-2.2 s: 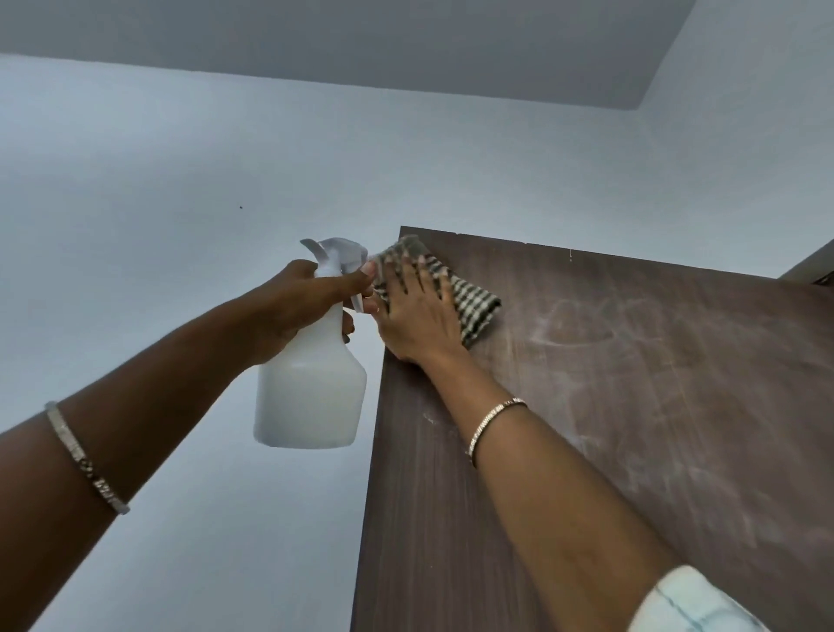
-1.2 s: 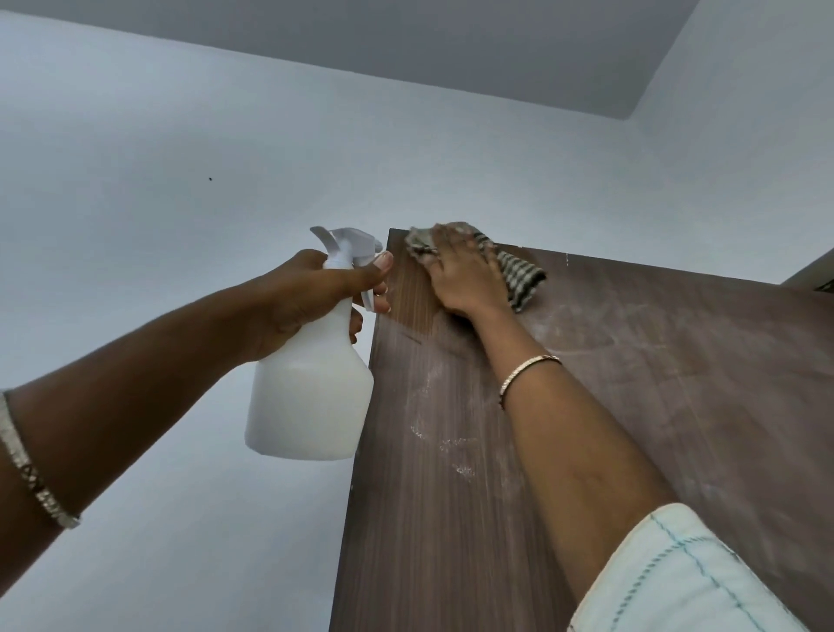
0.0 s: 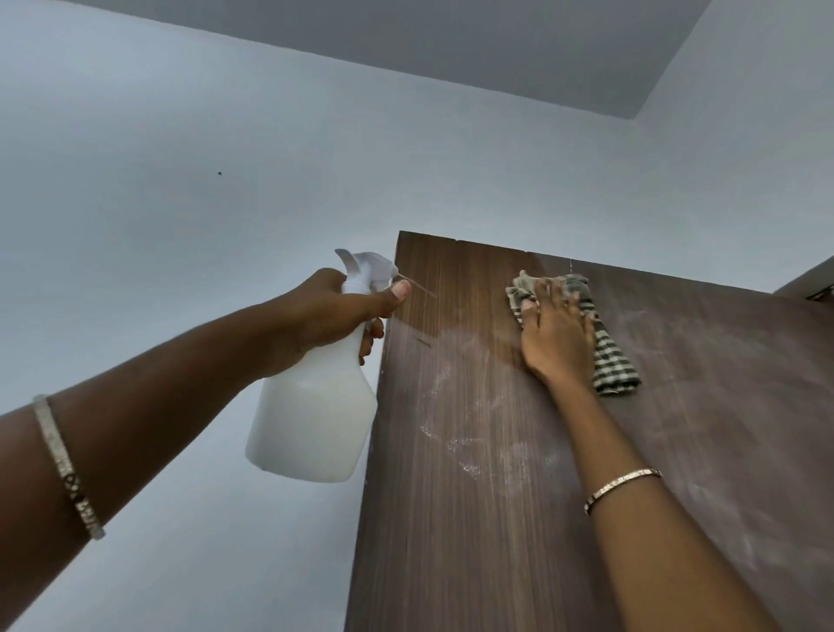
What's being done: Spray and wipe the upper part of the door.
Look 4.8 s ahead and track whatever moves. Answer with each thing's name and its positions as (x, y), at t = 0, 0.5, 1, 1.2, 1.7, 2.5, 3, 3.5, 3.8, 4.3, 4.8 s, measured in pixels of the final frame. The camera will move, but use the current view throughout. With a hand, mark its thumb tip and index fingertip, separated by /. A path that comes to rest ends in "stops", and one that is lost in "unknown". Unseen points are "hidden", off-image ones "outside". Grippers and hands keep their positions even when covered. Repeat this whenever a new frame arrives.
white spray bottle: (326, 378) (291, 421) (302, 438) (340, 426) (466, 418) (550, 358) (489, 364) (462, 370) (464, 370) (518, 378) (636, 397)
checkered cloth: (576, 328) (436, 341) (466, 318) (476, 349) (595, 294) (668, 315) (555, 285) (519, 285) (609, 289) (570, 296) (775, 331)
left hand: (409, 277)/(390, 312) (376, 307)/(366, 343) (386, 316)/(380, 348) (415, 303)/(406, 340) (534, 311)/(511, 335) (628, 279)/(587, 306) (567, 279)/(526, 308) (539, 283)/(507, 302) (543, 284)/(512, 311) (603, 287)/(563, 318) (726, 314)/(673, 340)
right hand: (528, 301)/(542, 279) (379, 344)/(392, 300) (414, 314)/(423, 277) (430, 356)/(429, 315) (551, 276)/(563, 252) (633, 295)/(641, 274) (518, 280)/(517, 250) (467, 289)/(472, 250) (567, 272)/(575, 248) (522, 298)/(518, 263) (733, 315)/(737, 291)

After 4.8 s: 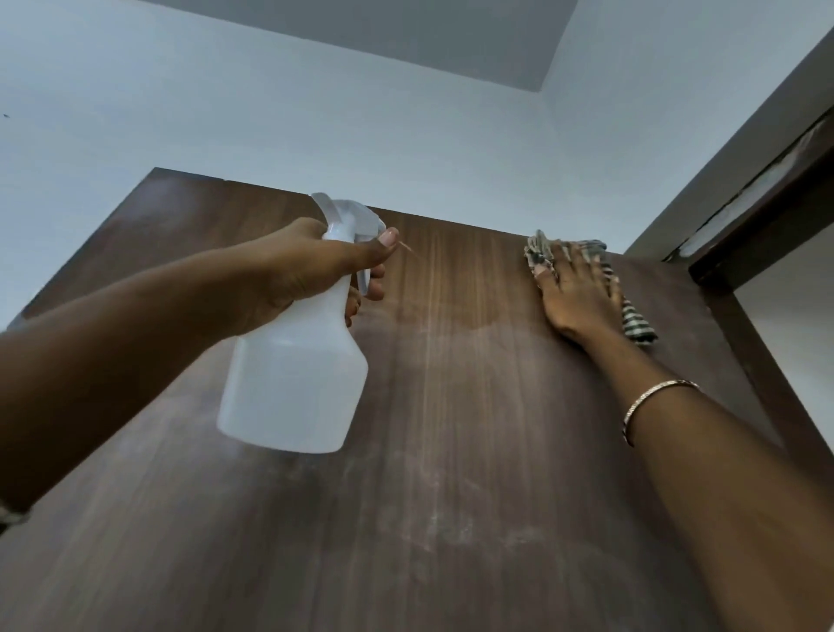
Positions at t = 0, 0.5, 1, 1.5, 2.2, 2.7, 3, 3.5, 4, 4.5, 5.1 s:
white spray bottle: (306, 337) (378, 353) (307, 340) (326, 346) (361, 343) (412, 360) (488, 358) (496, 347) (484, 361) (526, 360) (564, 363)
checkered cloth: (589, 287) (509, 313) (525, 262) (448, 247) (469, 265) (657, 299) (693, 322) (552, 312) (657, 290) (583, 279) (724, 356)
left hand: (403, 229)/(383, 274) (467, 244)/(434, 280) (406, 223)/(379, 257) (408, 232)/(390, 264) (439, 235)/(418, 274) (499, 247)/(472, 287) (577, 251)/(535, 288) (593, 235)/(522, 274) (573, 252)/(526, 290) (613, 253)/(565, 291) (658, 252)/(610, 293)
right hand: (542, 268)/(558, 245) (459, 297)/(477, 263) (479, 243)/(491, 221) (402, 246)/(406, 215) (412, 266)/(409, 236) (616, 277)/(624, 258) (659, 302)/(662, 289) (495, 310)/(493, 274) (617, 272)/(620, 252) (527, 283)/(520, 248) (674, 335)/(681, 304)

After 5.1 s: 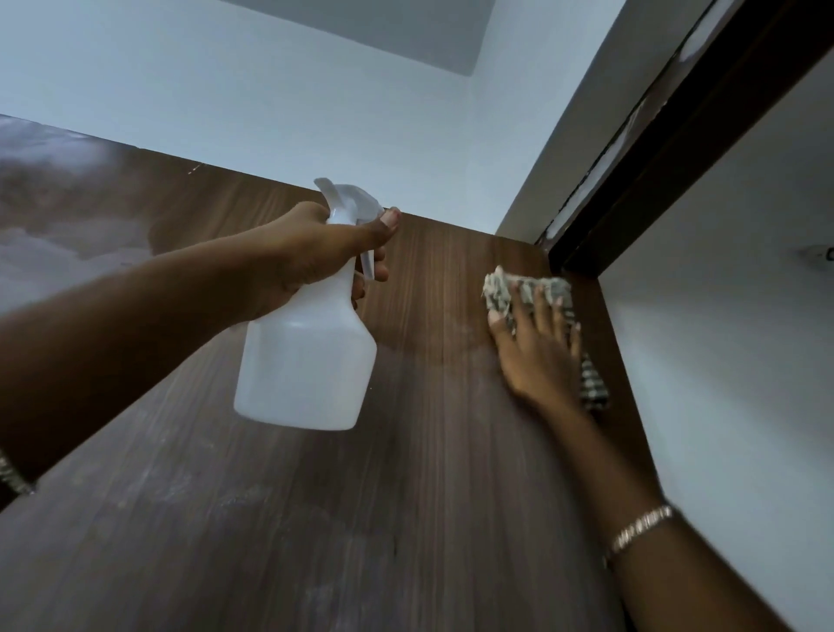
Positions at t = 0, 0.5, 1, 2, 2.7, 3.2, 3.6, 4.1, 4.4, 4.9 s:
white spray bottle: (315, 321) (326, 322) (275, 375) (265, 437) (108, 440) outside outside outside outside outside
checkered cloth: (545, 332) (523, 271) (533, 326) (436, 354) (461, 308) (426, 335) (367, 337) (199, 320) (288, 306) (88, 308)
left hand: (401, 206)/(384, 254) (403, 204)/(390, 250) (375, 254)/(365, 292) (345, 278)/(332, 313) (236, 273)/(229, 300) (121, 244)/(126, 281) outside/(24, 265) outside outside outside
right hand: (496, 310)/(516, 280) (479, 251)/(500, 233) (487, 315)/(505, 284) (390, 332)/(413, 296) (414, 287)/(437, 260) (384, 335)/(394, 297) (314, 306)/(357, 281) (143, 350)/(162, 305) (235, 282)/(276, 252) (14, 330)/(65, 281)

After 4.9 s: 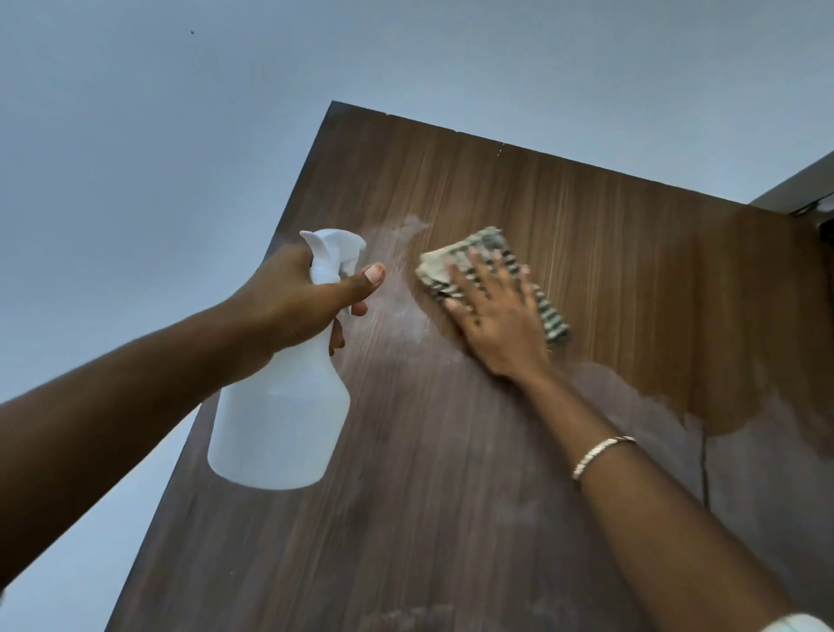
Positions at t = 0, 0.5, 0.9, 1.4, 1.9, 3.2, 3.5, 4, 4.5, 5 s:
white spray bottle: (291, 373) (271, 342) (258, 325) (234, 319) (182, 300) (91, 335) (93, 340) (112, 356) (122, 359) (194, 374)
checkered cloth: (487, 284) (522, 259) (405, 231) (526, 241) (335, 198) (292, 258) (297, 253) (447, 298) (421, 293) (374, 301)
left hand: (381, 261)/(362, 273) (353, 246)/(337, 259) (328, 232)/(321, 249) (296, 226)/(296, 246) (246, 203)/(248, 236) (153, 233)/(176, 255) (155, 236)/(175, 264) (175, 250)/(202, 280) (192, 249)/(211, 288) (263, 269)/(276, 289)
right hand: (455, 299)/(458, 260) (488, 235)/(508, 211) (361, 220)/(385, 186) (488, 219)/(517, 203) (298, 198)/(314, 159) (252, 250)/(283, 216) (261, 250)/(289, 213) (411, 277)/(450, 267) (389, 281)/(416, 250) (337, 306)/(353, 268)

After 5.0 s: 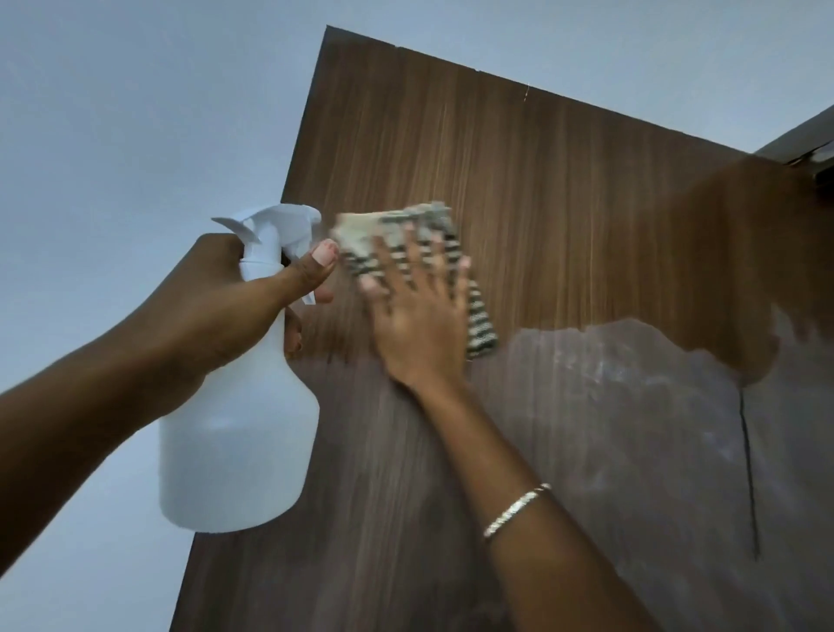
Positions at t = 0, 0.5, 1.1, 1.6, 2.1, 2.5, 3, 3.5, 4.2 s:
white spray bottle: (248, 383) (351, 416) (294, 410) (256, 407) (230, 419) (298, 419) (480, 422) (597, 451) (682, 460)
checkered cloth: (414, 272) (463, 279) (570, 303) (457, 301) (341, 249) (629, 295) (622, 304) (584, 296) (663, 320)
left hand: (331, 240)/(328, 265) (441, 275)/(418, 301) (384, 271)/(360, 310) (337, 265)/(321, 270) (318, 266)/(306, 279) (388, 278)/(371, 307) (555, 299)/(520, 316) (667, 333)/(623, 340) (749, 350)/(699, 351)
right hand: (373, 281)/(385, 235) (427, 277)/(445, 235) (525, 280)/(557, 261) (420, 319)/(424, 268) (289, 284)/(300, 219) (591, 273)/(606, 263) (587, 309)/(590, 270) (555, 307)/(554, 264) (637, 326)/(641, 286)

